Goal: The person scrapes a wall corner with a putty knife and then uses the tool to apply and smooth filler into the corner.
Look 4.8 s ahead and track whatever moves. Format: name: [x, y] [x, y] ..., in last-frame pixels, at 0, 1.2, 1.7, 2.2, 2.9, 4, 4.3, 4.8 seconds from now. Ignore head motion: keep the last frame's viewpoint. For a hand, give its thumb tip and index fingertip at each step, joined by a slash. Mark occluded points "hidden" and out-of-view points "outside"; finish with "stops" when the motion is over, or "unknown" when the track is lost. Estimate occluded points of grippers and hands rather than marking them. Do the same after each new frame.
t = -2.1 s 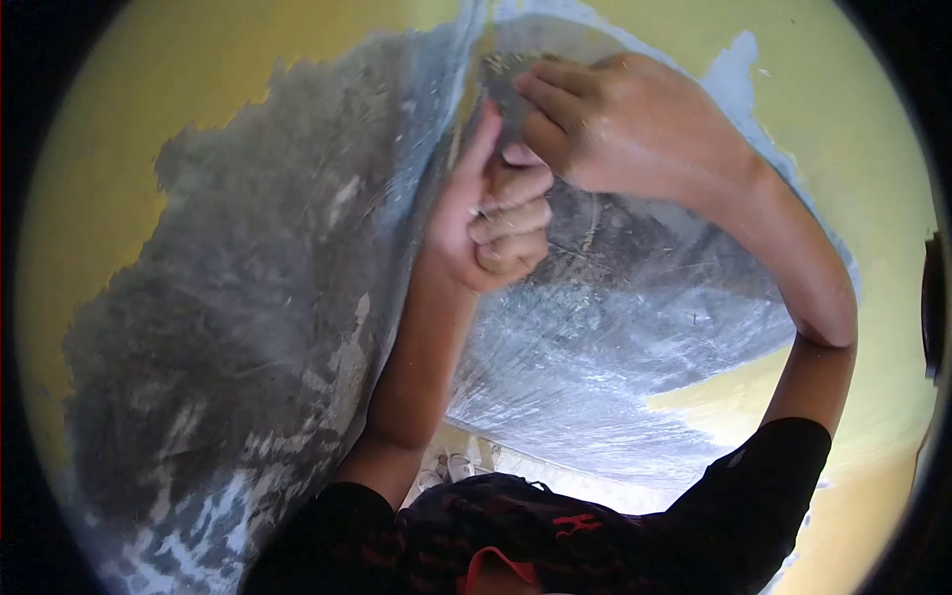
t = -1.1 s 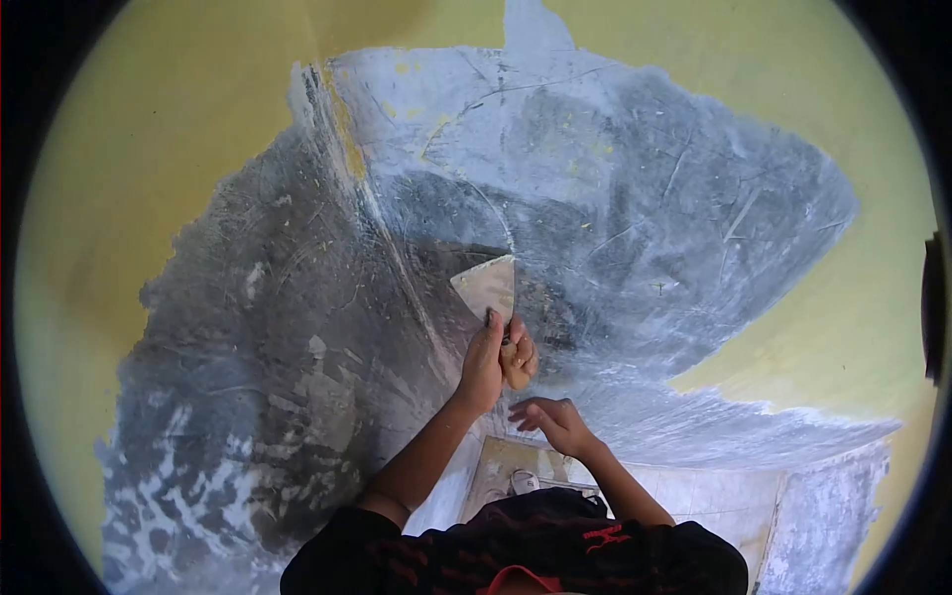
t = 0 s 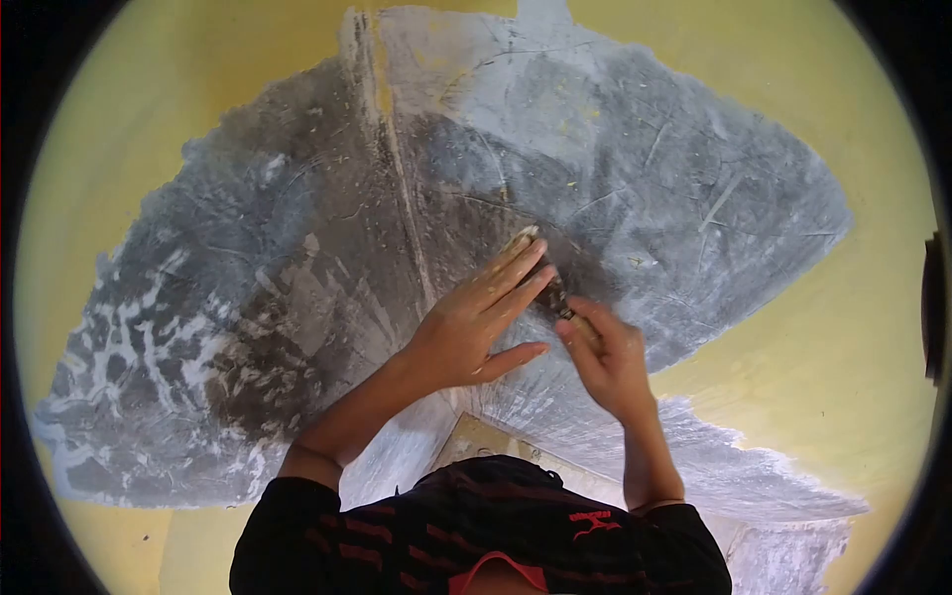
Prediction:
metal putty knife with wooden handle: [555, 296] [430, 217] [386, 175] [388, 178] [379, 159] [392, 165] stops
left hand: [544, 345]/[555, 270] [391, 308]/[373, 245] [352, 309]/[347, 263] [367, 177]/[390, 144] [359, 171]/[375, 120] [368, 174]/[384, 146] stops
right hand: [562, 329]/[570, 308] [441, 237]/[435, 236] [405, 184]/[396, 203] [400, 181]/[398, 201] [391, 161]/[391, 183] [388, 186]/[394, 151] stops

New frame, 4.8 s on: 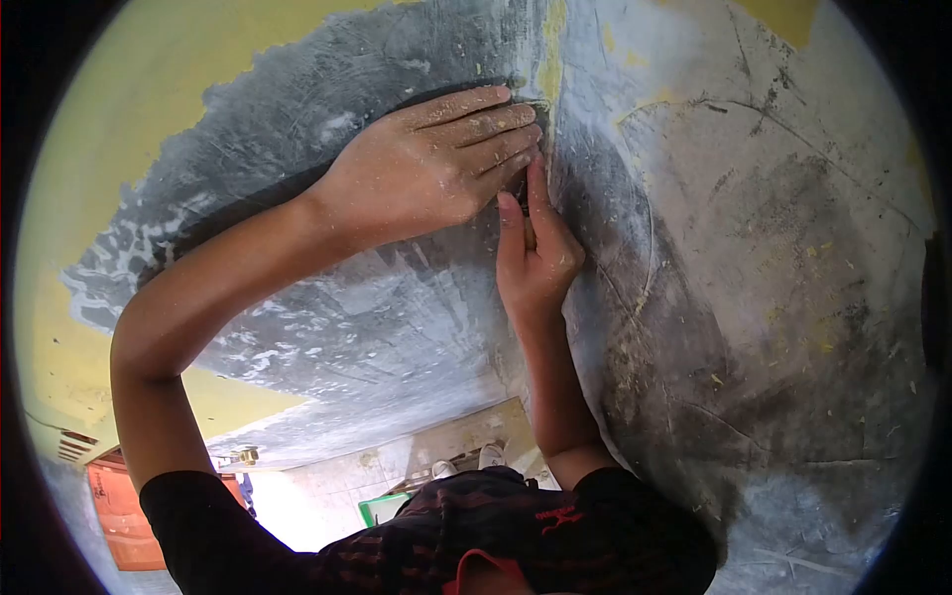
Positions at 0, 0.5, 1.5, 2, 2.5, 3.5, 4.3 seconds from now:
metal putty knife with wooden handle: [519, 176] [518, 163] [523, 176] [520, 150] [510, 143] [510, 120] [511, 110]
left hand: [476, 173]/[520, 149] [471, 150]/[512, 128] [481, 172]/[510, 153] [473, 139]/[510, 116] [465, 129]/[501, 105] [470, 107]/[509, 79] [472, 102]/[504, 70]
right hand: [504, 198]/[538, 157] [499, 183]/[532, 144] [501, 200]/[535, 157] [498, 170]/[537, 125] [486, 163]/[524, 119] [487, 147]/[518, 110] [491, 141]/[524, 99]

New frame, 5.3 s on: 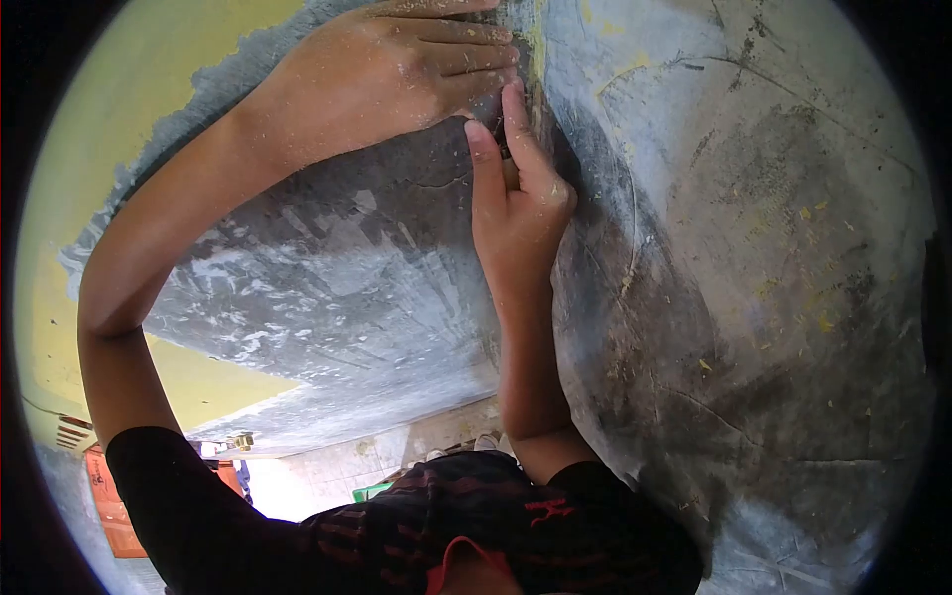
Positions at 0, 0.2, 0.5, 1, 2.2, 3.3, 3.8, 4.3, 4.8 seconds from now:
metal putty knife with wooden handle: [494, 112] [493, 97] [500, 127] [498, 142] [495, 136] [505, 148] [494, 113] [497, 124] [497, 111]
left hand: [455, 89]/[498, 69] [451, 79]/[494, 57] [462, 111]/[500, 90] [462, 123]/[497, 102] [450, 111]/[474, 89] [456, 127]/[499, 105] [456, 88]/[486, 64] [459, 88]/[489, 64] [454, 75]/[485, 54]
right hand: [473, 128]/[516, 86] [472, 118]/[508, 76] [475, 147]/[514, 105] [476, 166]/[508, 122] [473, 159]/[511, 116] [481, 165]/[518, 125] [470, 136]/[510, 94] [475, 140]/[519, 103] [475, 132]/[517, 91]

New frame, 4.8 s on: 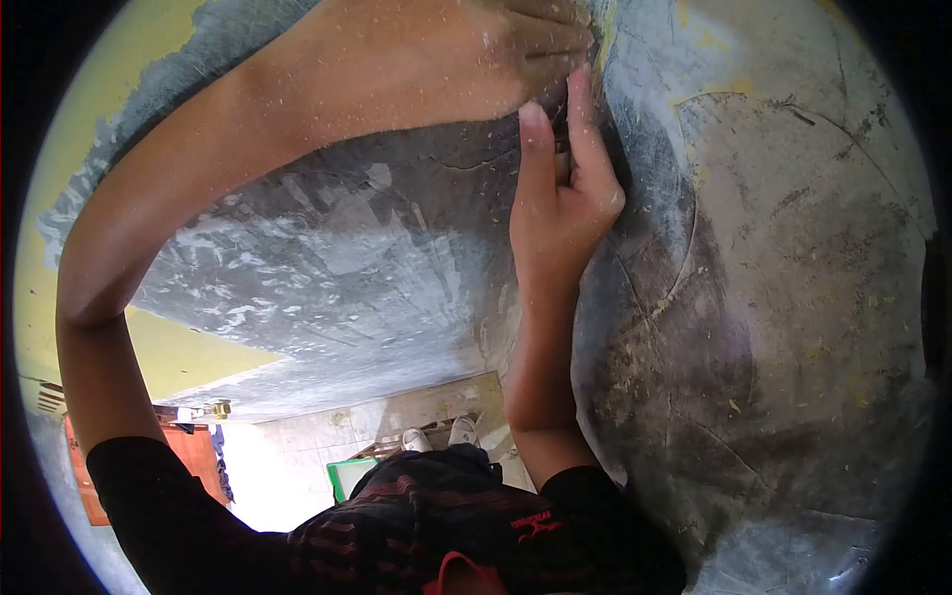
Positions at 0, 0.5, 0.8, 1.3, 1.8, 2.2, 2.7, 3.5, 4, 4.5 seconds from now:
metal putty knife with wooden handle: [556, 98] [549, 124] [556, 63] [548, 131] [554, 133] [517, 95] [440, 100] [485, 24] outside [496, 33]
left hand: [521, 48]/[561, 32] [514, 87]/[546, 69] [516, 23]/[554, 0] [483, 131]/[537, 100] [305, 243]/[301, 207] [309, 253]/[307, 222] [300, 266]/[304, 232] [420, 66]/outside [432, 49]/[457, 7] [414, 78]/[441, 30]
right hand: [523, 116]/[573, 79] [518, 135]/[567, 100] [526, 76]/[579, 39] [518, 143]/[570, 108] [525, 151]/[580, 124] [485, 128]/[546, 79] [405, 132]/[471, 67] [482, 47]/outside [488, 21]/outside [485, 47]/outside

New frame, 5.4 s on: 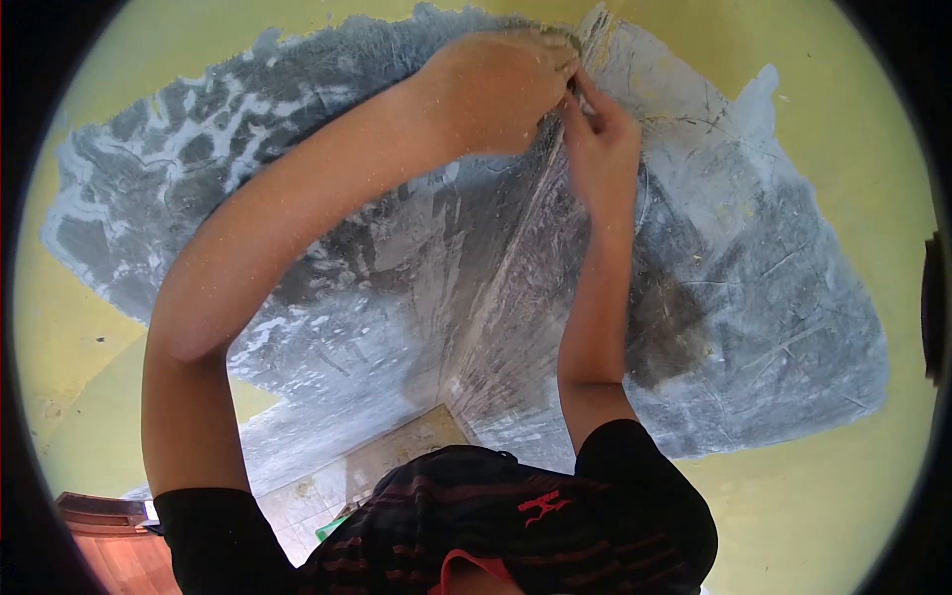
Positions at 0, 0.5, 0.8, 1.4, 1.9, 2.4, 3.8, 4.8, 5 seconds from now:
metal putty knife with wooden handle: [570, 83] [564, 91] [566, 82] [573, 73] [554, 93] [549, 79] [535, 84] [555, 81] [562, 69]
left hand: [519, 98]/[559, 68] [514, 100]/[560, 67] [509, 93]/[547, 61] [515, 93]/[567, 50] [491, 107]/[552, 69] [491, 96]/[535, 56] [466, 104]/[532, 63] [500, 92]/[546, 60] [503, 89]/[542, 56]
right hand: [558, 92]/[574, 72] [553, 107]/[569, 82] [555, 98]/[574, 74] [559, 89]/[574, 65] [542, 104]/[558, 76] [540, 96]/[557, 72] [525, 99]/[543, 72] [541, 96]/[544, 94] [549, 77]/[548, 78]

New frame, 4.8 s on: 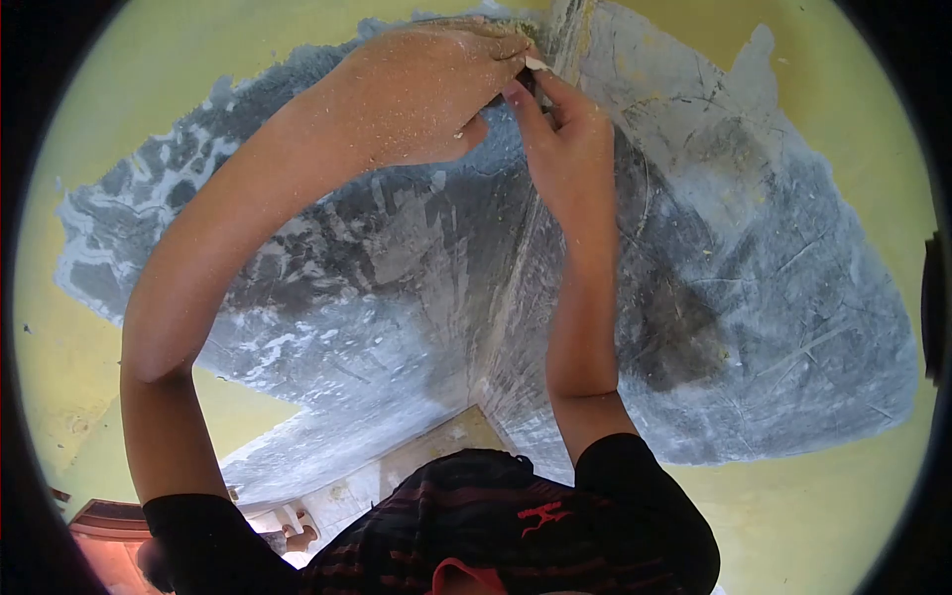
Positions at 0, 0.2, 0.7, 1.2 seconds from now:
metal putty knife with wooden handle: [524, 74] [528, 60] [523, 86] [514, 187]
left hand: [464, 95]/[509, 54] [465, 92]/[502, 50] [457, 115]/[463, 80] [479, 212]/[510, 163]
right hand: [511, 93]/[518, 90] [514, 72]/[519, 72] [510, 96]/[517, 89] [504, 197]/[514, 169]

